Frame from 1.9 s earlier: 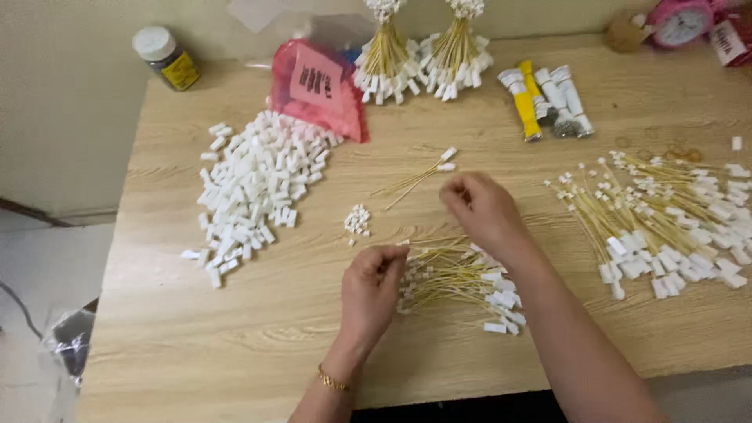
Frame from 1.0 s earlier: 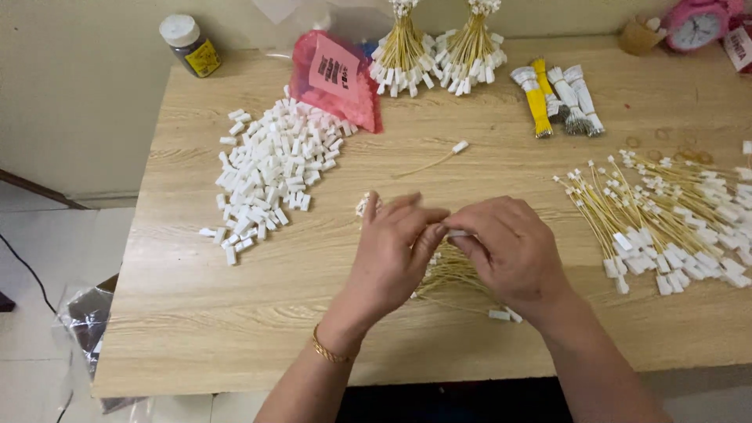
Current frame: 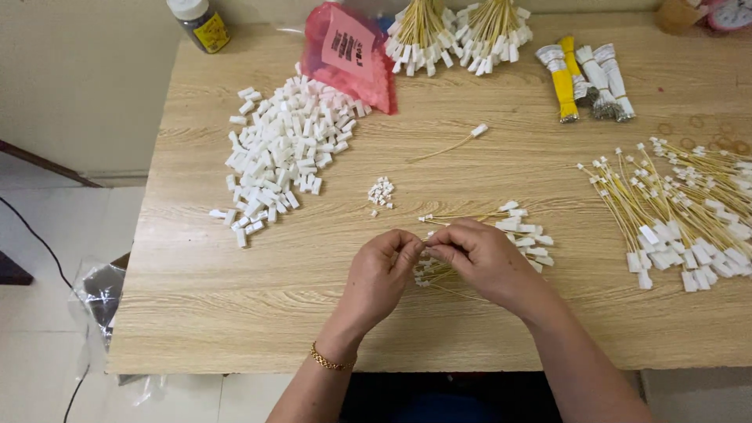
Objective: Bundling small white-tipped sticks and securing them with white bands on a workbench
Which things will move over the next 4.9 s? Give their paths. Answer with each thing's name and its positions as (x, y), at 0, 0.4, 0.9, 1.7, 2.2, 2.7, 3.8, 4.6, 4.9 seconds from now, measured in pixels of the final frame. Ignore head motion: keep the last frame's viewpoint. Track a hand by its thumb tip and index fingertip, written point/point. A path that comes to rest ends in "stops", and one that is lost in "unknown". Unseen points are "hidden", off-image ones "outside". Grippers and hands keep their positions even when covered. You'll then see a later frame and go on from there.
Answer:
yellow stick with white tip: (432, 242) (427, 238) (445, 231) (468, 245) (472, 242) stops
left hand: (419, 244)/(423, 254) (410, 236)/(413, 245) (384, 214)/(375, 211) (427, 227)/(437, 226) (430, 234)/(440, 227) stops
right hand: (432, 246)/(430, 249) (433, 233)/(432, 241) (439, 231)/(436, 232) (456, 249)/(456, 244) (463, 245)/(463, 245) (461, 243)/(466, 246) (458, 242)/(461, 249) (463, 239)/(466, 240) (464, 239)/(470, 242)

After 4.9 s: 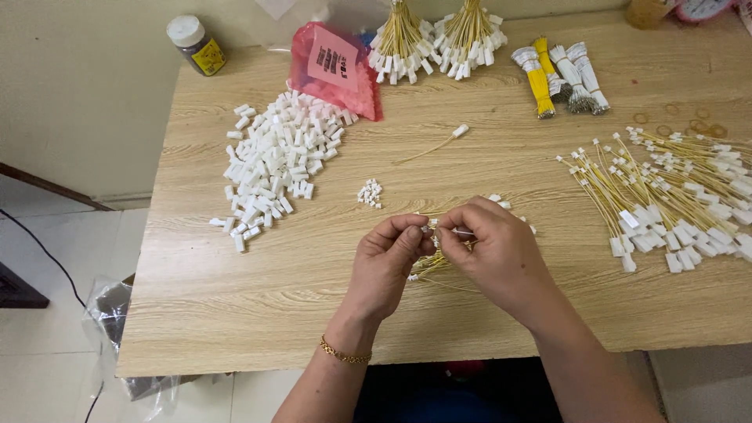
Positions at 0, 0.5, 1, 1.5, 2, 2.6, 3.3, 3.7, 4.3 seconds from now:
yellow stick with white tip: (450, 230) (448, 233) (439, 226) (441, 229) (440, 228) (442, 227) (438, 229) (437, 222) hidden
yellow stick with white tip: (435, 147) (435, 147) (435, 147) (435, 147) (435, 147) (435, 147) (435, 147) (435, 147) (469, 145)
left hand: (417, 229)/(423, 220) (418, 232)/(424, 224) (409, 219)/(417, 214) (408, 220)/(416, 214) (412, 223)/(420, 216) (414, 225)/(421, 220) (418, 224)/(425, 219) (412, 222)/(419, 217) (400, 220)/(400, 208)
right hand: (440, 229)/(446, 231) (436, 231)/(441, 237) (433, 226)/(428, 229) (435, 232)/(440, 236) (441, 229)/(446, 234) (440, 225)/(447, 232) (426, 225)/(431, 231) (425, 220)/(428, 222) (464, 144)/(469, 143)

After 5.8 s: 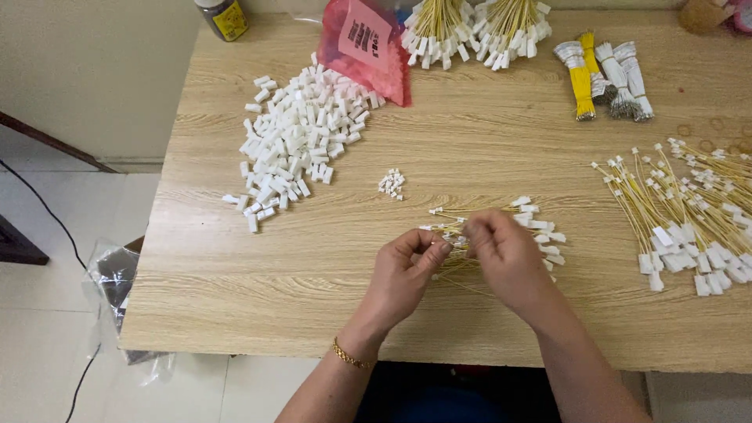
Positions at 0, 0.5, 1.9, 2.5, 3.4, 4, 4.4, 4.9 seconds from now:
yellow stick with white tip: (456, 239) (471, 221) (481, 240) (468, 240) (474, 237) (473, 237) hidden hidden
left hand: (448, 248)/(446, 251) (403, 203)/(400, 201) (446, 236)/(449, 224) (436, 228)/(440, 218) (440, 231)/(445, 221) (446, 234)/(448, 224) (431, 229)/(433, 221) (413, 233)/(417, 219)
right hand: (474, 221)/(467, 231) (458, 217)/(456, 215) (469, 236)/(474, 238) (469, 239)/(460, 236) (472, 232)/(480, 242) (466, 230)/(474, 240) (465, 262)/(485, 206) (471, 250)/(484, 214)

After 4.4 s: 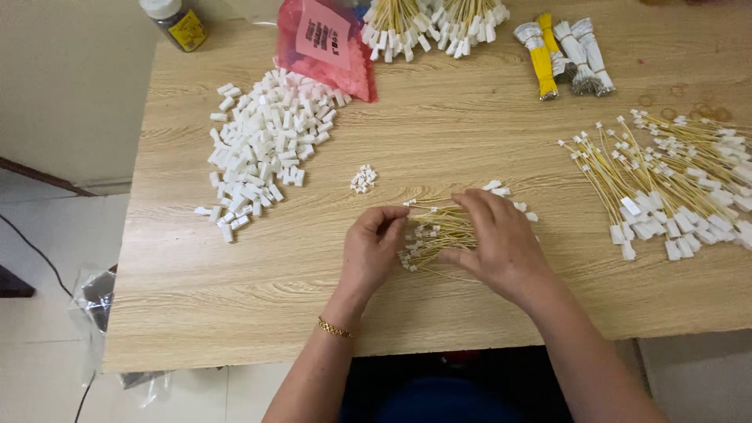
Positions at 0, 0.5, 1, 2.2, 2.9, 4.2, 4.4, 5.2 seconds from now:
bundle of white-tipped yellow sticks: (456, 233) (461, 217) (473, 198) (482, 201) (494, 340) (441, 259) (417, 211) (387, 224)
left hand: (405, 222)/(407, 214) (388, 227)/(391, 213) (388, 228)/(391, 218) (481, 245)/(459, 174) (520, 349)/(526, 328) (447, 210)/(449, 242) (389, 162)/(408, 165) (353, 183)/(377, 193)
right hand: (441, 252)/(455, 194) (449, 239)/(459, 201) (457, 205)/(476, 199) (453, 191)/(439, 181) (512, 217)/(500, 186) (552, 193)/(516, 178) (521, 219)/(490, 196) (569, 178)/(595, 154)

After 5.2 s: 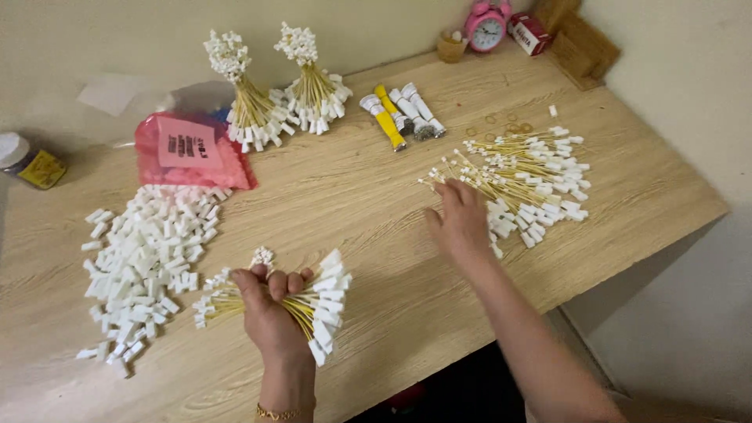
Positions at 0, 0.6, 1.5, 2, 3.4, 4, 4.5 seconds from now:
bundle of white-tipped yellow sticks: (276, 301) (322, 322) (323, 335) (345, 319) (359, 338) (359, 344) (358, 349)
handful of white-tipped yellow sticks: (466, 211) (462, 218) (417, 214) (383, 243) hidden hidden hidden
handful of white-tipped yellow sticks: (502, 203) (502, 203) (502, 203) (502, 203) (502, 203) (501, 201) (458, 205)
left hand: (233, 274)/(262, 274) (292, 288)/(314, 293) (293, 299)/(316, 304) (364, 280)/(365, 266) (358, 301)/(369, 305) (357, 314)/(368, 319) (356, 319)/(366, 322)
right hand: (427, 209)/(439, 185) (456, 208)/(469, 204) (408, 201)/(408, 199) (376, 229)/(362, 237) (377, 219)/(372, 201) (485, 201)/(505, 199) (456, 195)/(459, 196)

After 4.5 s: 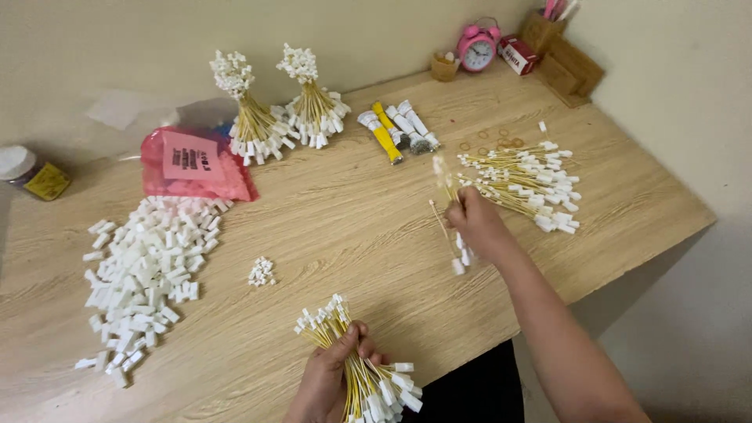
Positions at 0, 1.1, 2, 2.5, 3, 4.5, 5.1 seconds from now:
bundle of white-tipped yellow sticks: (356, 358) (359, 364) (349, 348) (352, 317) (370, 377) (375, 390) (365, 385)
handful of white-tipped yellow sticks: (454, 216) (430, 209) (404, 225) (369, 289) hidden hidden hidden
handful of white-tipped yellow sticks: (529, 207) (529, 207) (529, 207) (529, 207) (529, 207) (514, 206) (473, 210)
left hand: (354, 329)/(364, 331) (359, 328)/(368, 334) (360, 317)/(370, 315) (369, 307)/(363, 310) (380, 347)/(394, 351) (390, 380)/(397, 377) (374, 367)/(380, 373)
right hand: (452, 207)/(454, 208) (421, 207)/(417, 203) (398, 211)/(389, 222) (359, 279)/(336, 256) (349, 261)/(325, 245) (501, 204)/(509, 203) (462, 215)/(470, 214)

